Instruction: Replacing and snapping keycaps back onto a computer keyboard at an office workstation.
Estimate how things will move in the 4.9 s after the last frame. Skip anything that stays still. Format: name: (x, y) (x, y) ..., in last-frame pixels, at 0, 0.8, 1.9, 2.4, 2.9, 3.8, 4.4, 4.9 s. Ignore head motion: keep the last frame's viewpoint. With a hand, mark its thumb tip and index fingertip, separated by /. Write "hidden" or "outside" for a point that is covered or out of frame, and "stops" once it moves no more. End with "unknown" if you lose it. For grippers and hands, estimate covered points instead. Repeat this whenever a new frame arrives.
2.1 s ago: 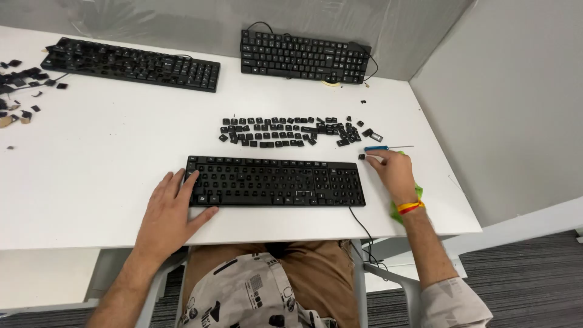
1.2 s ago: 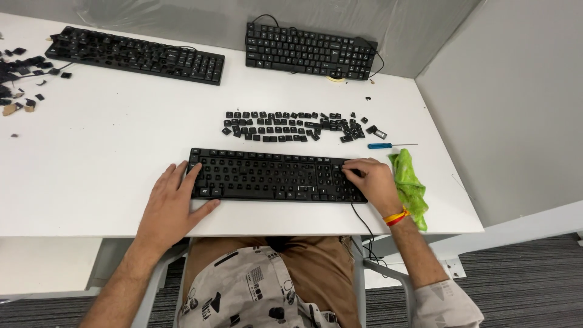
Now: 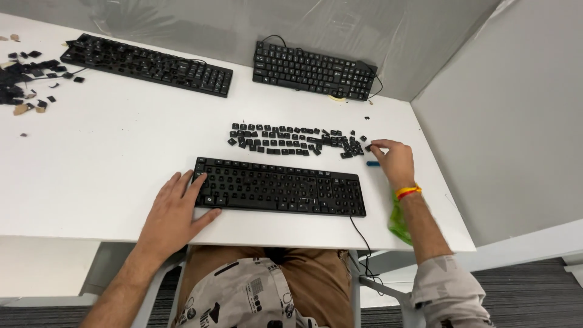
small black keycap: (363, 138) (363, 137) (355, 184) (365, 173) (359, 178) (357, 181) (360, 175) (354, 183)
left hand: (219, 211)/(200, 175) (218, 211)/(201, 175) (217, 212)/(199, 177) (217, 211)/(197, 175) (231, 211)/(208, 174) (226, 211)/(207, 177) stops
right hand: (372, 147)/(373, 142) (366, 142)/(365, 136) (356, 192)/(356, 183) (364, 181)/(366, 172) (359, 185)/(360, 176) (354, 185)/(355, 176) (360, 182)/(360, 175) (353, 187)/(355, 182)

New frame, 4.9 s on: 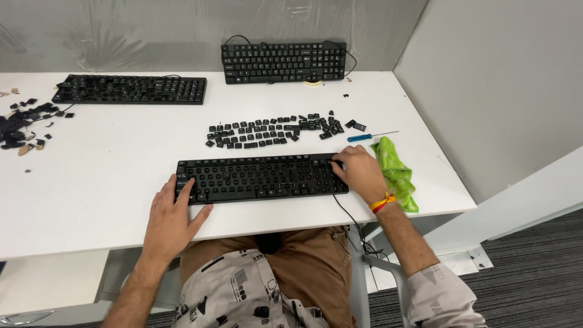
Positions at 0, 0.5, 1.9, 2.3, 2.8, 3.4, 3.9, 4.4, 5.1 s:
left hand: (209, 207)/(188, 181) (287, 213)/(273, 173) (335, 200)/(319, 156) stops
right hand: (334, 164)/(336, 159) (335, 165)/(335, 162) (343, 169)/(332, 161) (345, 170)/(333, 162) (345, 172)/(333, 163) (343, 169)/(331, 160) (337, 166)/(329, 158) (340, 169)/(337, 165) (334, 168)/(329, 162)

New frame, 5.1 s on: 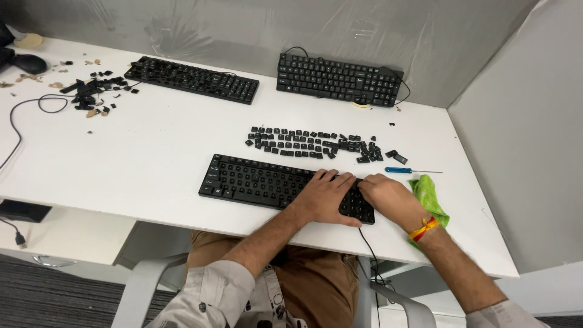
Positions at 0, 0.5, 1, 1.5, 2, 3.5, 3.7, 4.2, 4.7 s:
right hand: (366, 192)/(363, 185) (361, 189)/(363, 187) (360, 186)/(363, 185) (361, 190)/(366, 186) (360, 192)/(366, 187) (366, 192)/(366, 190) (366, 193)/(363, 189) (385, 184)/(380, 178) (377, 189)/(377, 180)

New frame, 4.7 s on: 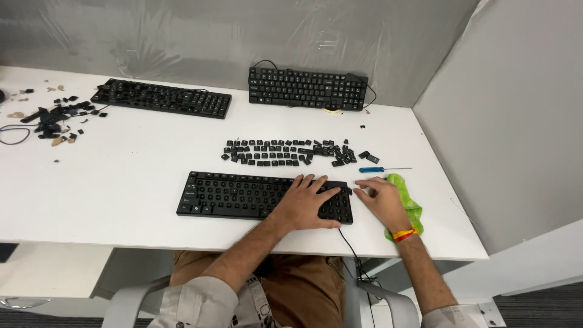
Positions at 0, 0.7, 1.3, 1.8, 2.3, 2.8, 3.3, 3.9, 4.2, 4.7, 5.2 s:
small black keycap: hidden hidden hidden hidden hidden hidden hidden hidden hidden (338, 152) (325, 199)
left hand: (339, 229)/(336, 190) (316, 211)/(312, 204) (260, 253)/(265, 247) (269, 250)/(273, 243) (269, 238)/(272, 224) (269, 254)/(270, 210) (275, 238)/(274, 211) (268, 231)/(275, 218) (267, 230)/(275, 218) (267, 229)/(273, 216) (267, 225)/(273, 213)
right hand: (355, 193)/(355, 184) (365, 190)/(362, 182) (389, 287)/(389, 274) (394, 248)/(391, 231) (378, 222)/(382, 208) (373, 225)/(378, 213) (368, 198)/(372, 191) (336, 152)/(335, 149) (336, 150)/(331, 148) (337, 157)/(334, 153) (322, 201)/(324, 196)

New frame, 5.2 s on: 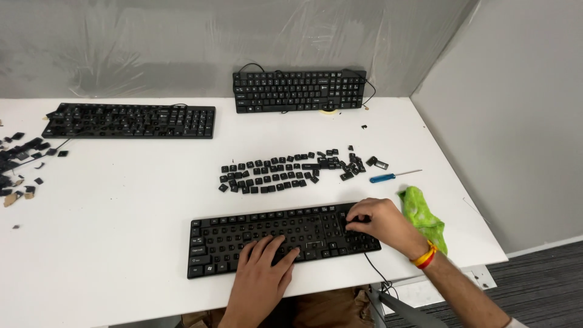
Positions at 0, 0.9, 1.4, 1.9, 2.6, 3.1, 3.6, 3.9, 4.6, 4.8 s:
small black keycap: hidden hidden hidden hidden (352, 150) (348, 149) (358, 221) stops
right hand: (348, 229)/(347, 221) (348, 228)/(346, 221) (350, 223)/(344, 221) (356, 195)/(352, 191) (354, 159)/(354, 152) (348, 153)/(348, 147) (360, 223)/(361, 217) (357, 222)/(358, 216) (354, 218)/(356, 215) (356, 215)/(358, 214)

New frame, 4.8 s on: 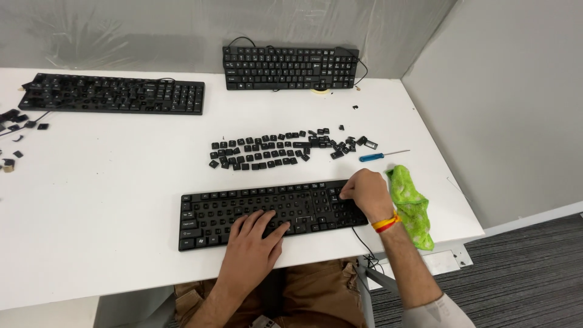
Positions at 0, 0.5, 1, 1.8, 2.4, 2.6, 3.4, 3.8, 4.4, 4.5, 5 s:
small black keycap: hidden hidden hidden hidden (351, 136) (350, 133) (349, 135) (348, 134) (356, 194) (355, 196) (349, 193)
right hand: (343, 192)/(345, 191) (345, 194)/(348, 192) (359, 130)/(360, 127) (328, 137)/(327, 133) (357, 137)/(357, 134) (353, 139)/(352, 135) (355, 129)/(353, 125) (351, 138)/(347, 131) (357, 202)/(353, 191) (356, 204)/(353, 194) (353, 199)/(350, 193)

